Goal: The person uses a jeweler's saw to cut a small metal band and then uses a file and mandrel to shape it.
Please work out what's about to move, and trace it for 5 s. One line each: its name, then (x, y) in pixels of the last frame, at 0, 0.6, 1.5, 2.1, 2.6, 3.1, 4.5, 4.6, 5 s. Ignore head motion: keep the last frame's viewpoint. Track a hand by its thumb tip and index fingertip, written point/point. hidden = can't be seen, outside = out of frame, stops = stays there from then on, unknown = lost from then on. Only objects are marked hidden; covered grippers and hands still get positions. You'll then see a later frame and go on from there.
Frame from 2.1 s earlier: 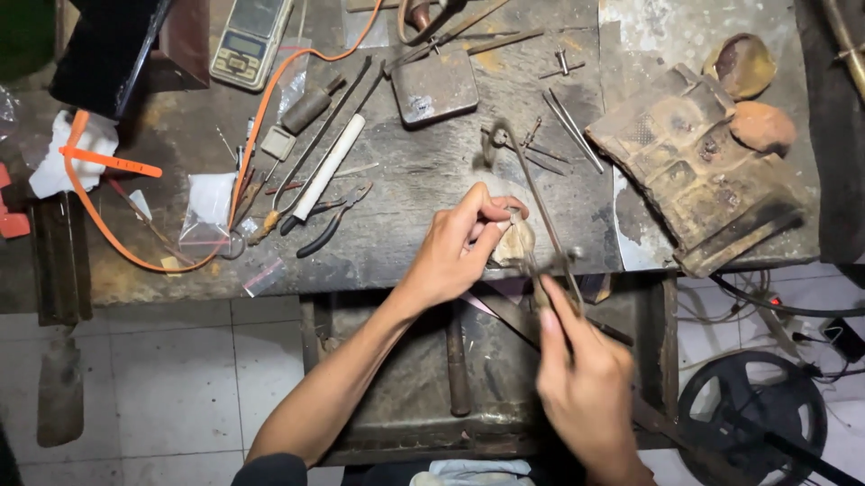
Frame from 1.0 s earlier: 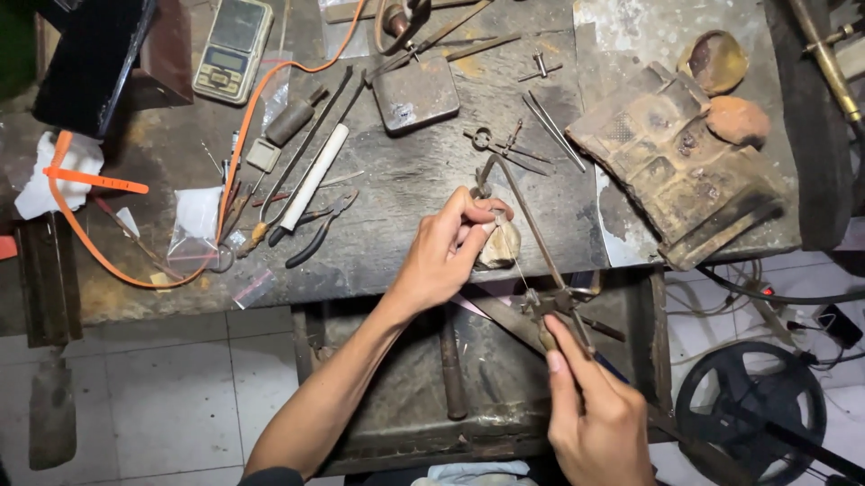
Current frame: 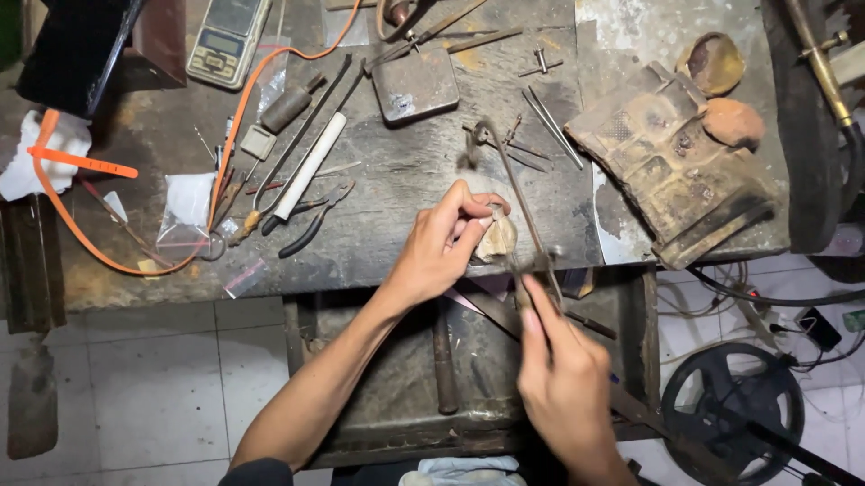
jeweler's saw: (523, 229) (525, 233) (527, 234) (526, 232) (519, 239) (515, 227) (520, 243) (529, 244) (563, 217)
left hand: (487, 220)/(478, 223) (483, 221)/(481, 223) (490, 221)/(477, 224) (487, 218)/(478, 220) (482, 218)/(479, 220) (485, 220)/(477, 222) (485, 221)/(478, 223) (487, 219)/(479, 224) (482, 217)/(473, 205)
right hand: (529, 320)/(530, 278) (532, 328)/(532, 286) (535, 328)/(532, 286) (536, 332)/(536, 291) (535, 342)/(535, 299) (523, 317)/(522, 279) (533, 342)/(533, 307) (541, 350)/(546, 320) (602, 284)/(610, 258)

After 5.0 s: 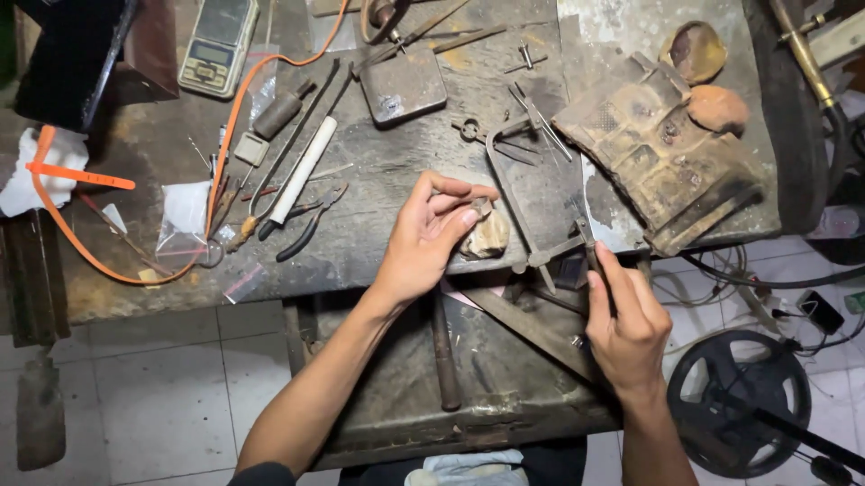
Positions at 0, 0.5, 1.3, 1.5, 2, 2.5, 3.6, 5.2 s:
small metal ring band: (481, 207) (438, 200) (370, 189) stops
left hand: (474, 212)/(464, 200) (381, 228)/(381, 202) (447, 313)/(443, 309) (416, 346)/(429, 327) (473, 393)/(483, 397) (413, 298)/(407, 304) (403, 310)/(392, 302) (446, 333)/(447, 305)
right hand: (595, 273)/(602, 247) (592, 268)/(602, 240) (636, 283)/(641, 269) (558, 311)/(552, 298) (459, 364)/(434, 359) (465, 332)/(462, 318) (468, 322)/(463, 305) (640, 451)/(637, 454)

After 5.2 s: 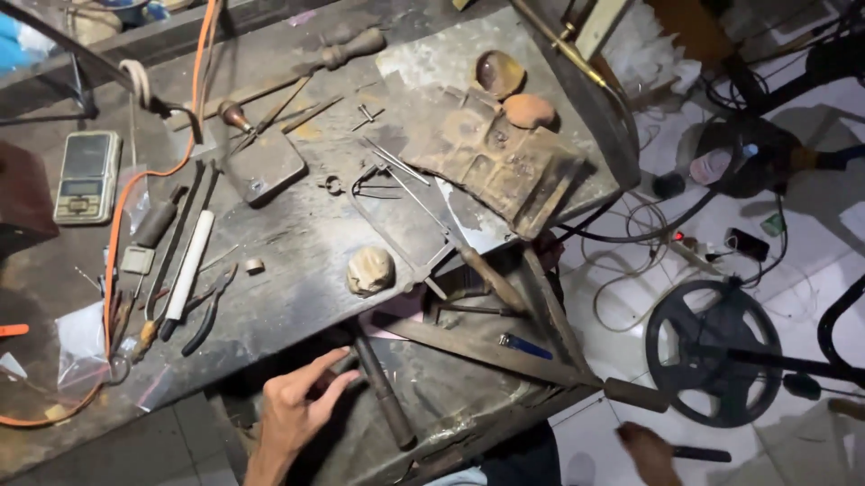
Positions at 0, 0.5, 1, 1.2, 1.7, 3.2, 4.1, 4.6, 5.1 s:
small metal ring band: (254, 266) (254, 266) (254, 266) (254, 266) (254, 266) (362, 326) (362, 335) (355, 331) (336, 320)
left hand: (356, 380)/(347, 354) (352, 380)/(350, 358) (348, 379)/(345, 354) (347, 378)/(347, 351) (343, 380)/(348, 354) (310, 340)/(266, 328) (322, 348)/(251, 320) (329, 341)/(271, 311) (316, 323)/(275, 302)
right hand: (620, 431)/(621, 435) (618, 454)/(620, 433) (560, 450)/(558, 446) (550, 436)/(546, 427) unknown

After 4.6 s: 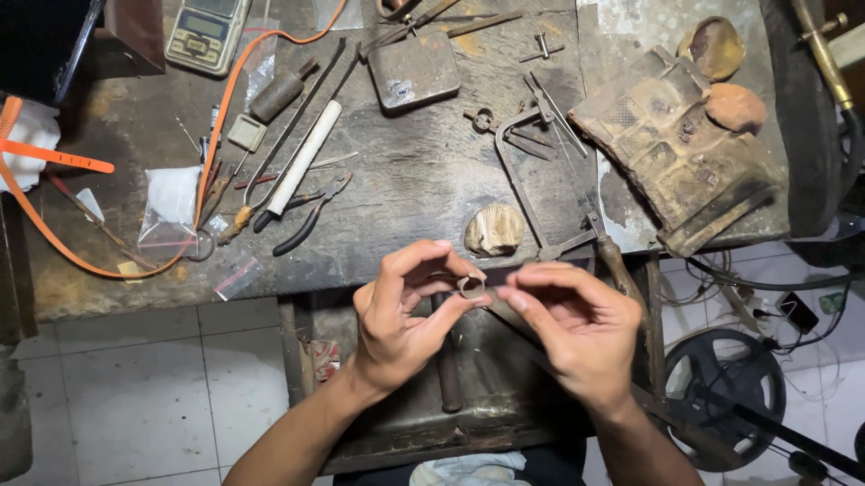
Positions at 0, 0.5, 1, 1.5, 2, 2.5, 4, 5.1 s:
small metal ring band: (470, 286) (444, 265) (419, 232) (425, 231) (380, 205) (403, 216) (441, 288) (372, 295)
tapered steel ring mandrel: (447, 367) (447, 367) (447, 367) (437, 321) (501, 368) (502, 330) (446, 318) (379, 320)
left hand: (484, 301)/(443, 248) (463, 272)/(437, 236) (428, 245)/(420, 213) (428, 243)/(420, 222) (368, 214)/(369, 188) (393, 224)/(402, 202) (432, 292)/(461, 295) (350, 299)/(401, 296)
right hand: (509, 297)/(515, 281) (517, 335)/(523, 325) (467, 365)/(464, 337) (433, 360)/(446, 313) (535, 439)/(523, 406) (559, 445)/(545, 415) (459, 413)/(450, 435) (568, 323)/(564, 301)

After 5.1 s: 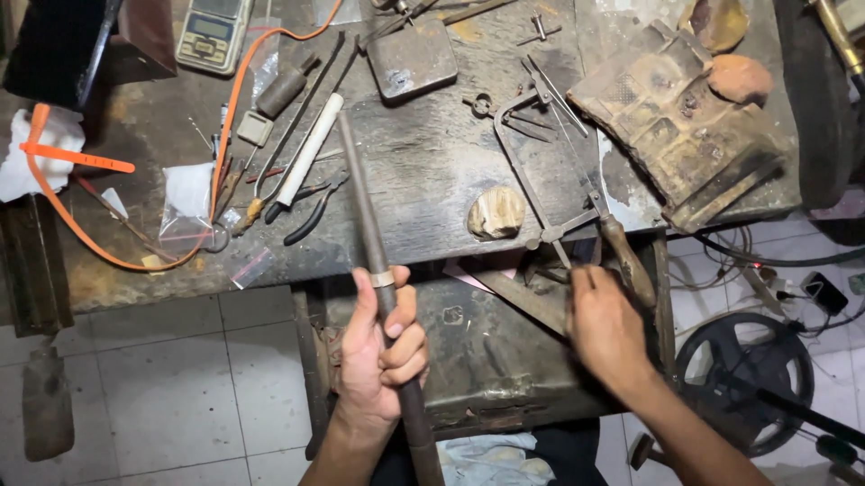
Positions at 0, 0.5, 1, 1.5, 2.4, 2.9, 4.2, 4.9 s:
small metal ring band: (381, 279) (427, 259) (461, 272) (461, 273) (468, 282) stops
tapered steel ring mandrel: (387, 300) (429, 282) (460, 281) (459, 281) (467, 288) (466, 292) (465, 289) (462, 297)
small hammer: (557, 277) (554, 298) (597, 312) (705, 391) (600, 329) (679, 381) (559, 316) (574, 341)
left hand: (358, 280)/(406, 275) (410, 261)/(449, 261) (444, 272)/(484, 272) (443, 275)/(482, 275) (452, 280)/(489, 283) (450, 281)/(486, 285) (453, 279)/(474, 297) (450, 280)/(485, 287)
right hand: (577, 303)/(572, 282) (578, 309)/(571, 297) (572, 324)/(565, 309) (574, 368)/(592, 348) (580, 348)/(581, 325) (603, 353)/(591, 339) (582, 350)/(578, 331) (592, 359)/(579, 330)

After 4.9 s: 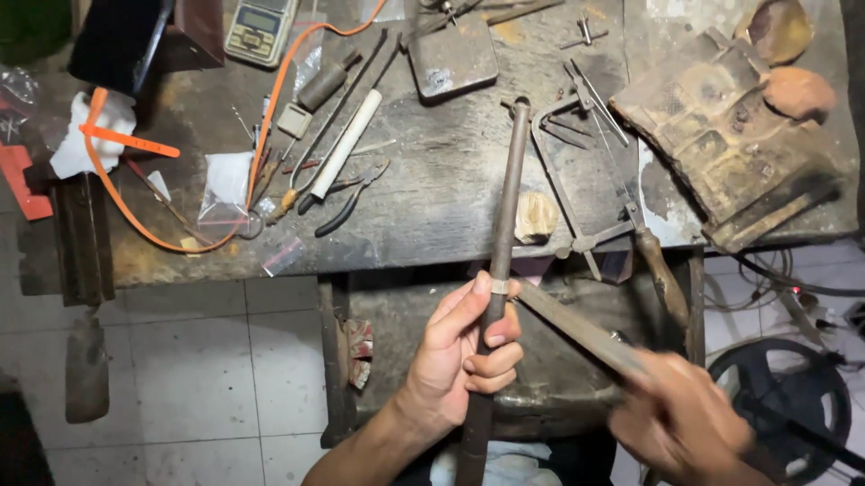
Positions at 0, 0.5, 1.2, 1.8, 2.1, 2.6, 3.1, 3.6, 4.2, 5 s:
small metal ring band: (499, 286) (502, 286) (503, 288) (492, 283) (438, 283) (441, 243) (467, 256) (511, 287) (520, 334) (501, 267)
tapered steel ring mandrel: (496, 297) (500, 297) (504, 301) (495, 298) (475, 322) (493, 329) (488, 343) (514, 340) stops
small hammer: (608, 351) (671, 395) (627, 388) (600, 352) (561, 348) (530, 336) (502, 328) hidden hidden hidden
left hand: (484, 279)/(520, 288) (485, 280)/(523, 290) (486, 282)/(525, 293) (474, 282)/(513, 297) (449, 290)/(460, 292) (462, 250)/(445, 221) (486, 263)/(471, 241) (515, 301)/(516, 271) (521, 346)/(533, 324) (514, 314)/(518, 313)
right hand: (625, 371)/(613, 340) (637, 372)/(621, 341) (618, 385)/(623, 350) (536, 407)/(567, 391) (518, 397)/(545, 400) (540, 363)/(557, 370) (516, 341)/(536, 345) (543, 395)/(544, 320) (488, 454)/(443, 402) (788, 433)/(597, 414)

